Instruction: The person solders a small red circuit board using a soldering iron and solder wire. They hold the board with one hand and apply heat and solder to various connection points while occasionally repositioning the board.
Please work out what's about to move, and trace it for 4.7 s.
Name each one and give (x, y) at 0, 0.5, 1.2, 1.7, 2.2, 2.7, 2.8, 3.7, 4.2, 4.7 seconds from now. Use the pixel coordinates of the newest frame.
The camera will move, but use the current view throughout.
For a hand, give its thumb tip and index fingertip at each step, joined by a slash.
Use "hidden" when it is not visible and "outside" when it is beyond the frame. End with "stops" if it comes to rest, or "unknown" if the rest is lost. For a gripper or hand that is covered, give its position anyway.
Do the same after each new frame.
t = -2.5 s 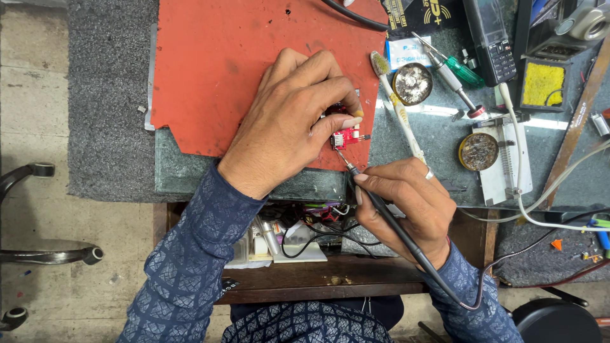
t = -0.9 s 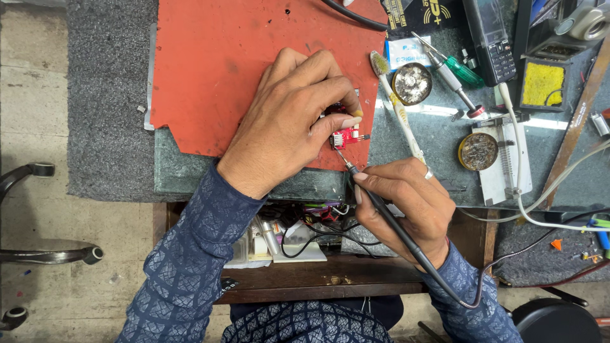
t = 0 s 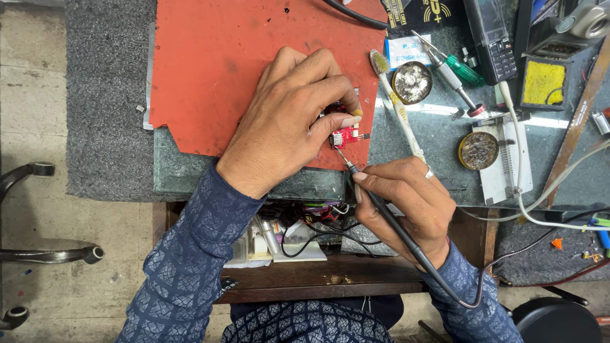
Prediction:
black soldering iron: (391, 218) (391, 219) (392, 220) (390, 219) (392, 220) (391, 220) (391, 220) (392, 220) (399, 226) (403, 228)
right hand: (358, 189)/(362, 177) (359, 188)/(363, 178) (360, 189)/(364, 179) (358, 188)/(362, 178) (359, 189)/(365, 179) (359, 188)/(363, 178) (359, 188)/(363, 178) (359, 189)/(364, 180) (373, 191)/(374, 182) (378, 190)/(385, 182)

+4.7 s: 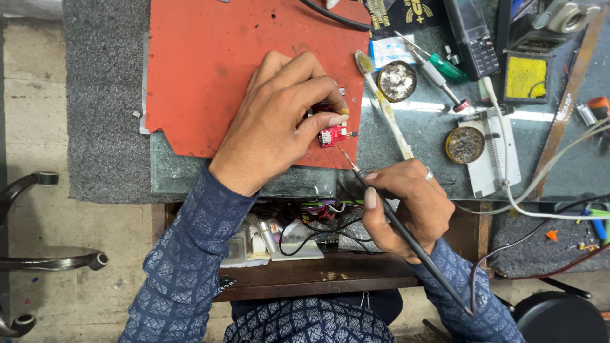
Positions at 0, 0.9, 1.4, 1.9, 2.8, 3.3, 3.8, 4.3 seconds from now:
small red circuit board: (333, 131) (317, 126) (306, 123) (278, 120) (313, 151) (317, 159) (316, 159) (312, 156)
black soldering iron: (397, 224) (388, 212) (385, 209) (389, 204) (398, 195) (421, 182) (415, 183) (412, 188)
left hand: (339, 120)/(334, 109) (321, 118)/(317, 98) (283, 134)/(303, 93) (281, 149)/(254, 111) (316, 179)/(301, 120) (325, 191)/(310, 129) (324, 191)/(310, 126) (321, 190)/(305, 111)
right hand: (373, 187)/(379, 179) (367, 174)/(379, 165) (366, 170)/(374, 157) (358, 170)/(374, 157) (354, 166)/(356, 149) (368, 159)/(368, 150) (357, 158)/(358, 148) (353, 160)/(355, 149)

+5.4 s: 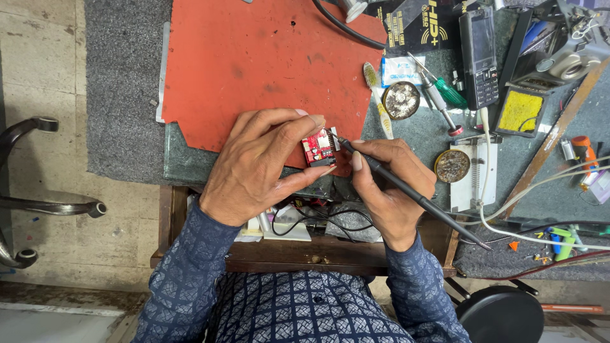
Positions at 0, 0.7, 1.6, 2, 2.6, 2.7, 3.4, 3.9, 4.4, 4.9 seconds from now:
left hand: (324, 175)/(317, 121) (322, 174)/(312, 108) stops

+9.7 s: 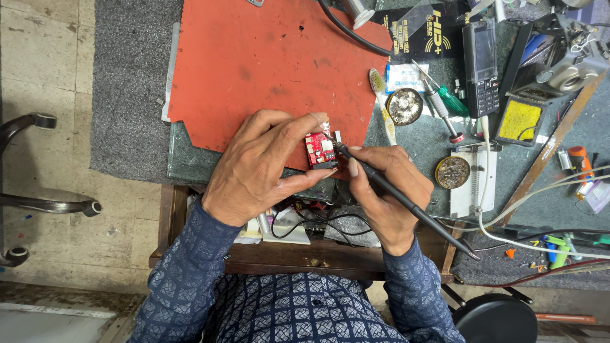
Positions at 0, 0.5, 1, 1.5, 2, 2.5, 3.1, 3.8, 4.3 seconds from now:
small red circuit board: (321, 149) (321, 149) (320, 149) (320, 149) (319, 141) (318, 130) (324, 133) (333, 135) (333, 135)
black soldering iron: (398, 196) (397, 197) (397, 196) (396, 195) (412, 199) (413, 187) (456, 146) (467, 8) (474, 16)
left hand: (324, 178)/(320, 116) (324, 179)/(319, 117) (324, 178)/(319, 116) (323, 178)/(316, 117) (322, 167)/(312, 104) (322, 154)/(313, 93) (326, 158)/(321, 98) (336, 160)/(335, 102) (338, 163)/(338, 104)
right hand: (353, 161)/(359, 152) (352, 162)/(359, 152) (352, 159)/(358, 151) (351, 159)/(356, 149) (380, 160)/(383, 151) (387, 149)/(392, 136) (435, 107)/(437, 90) outside outside

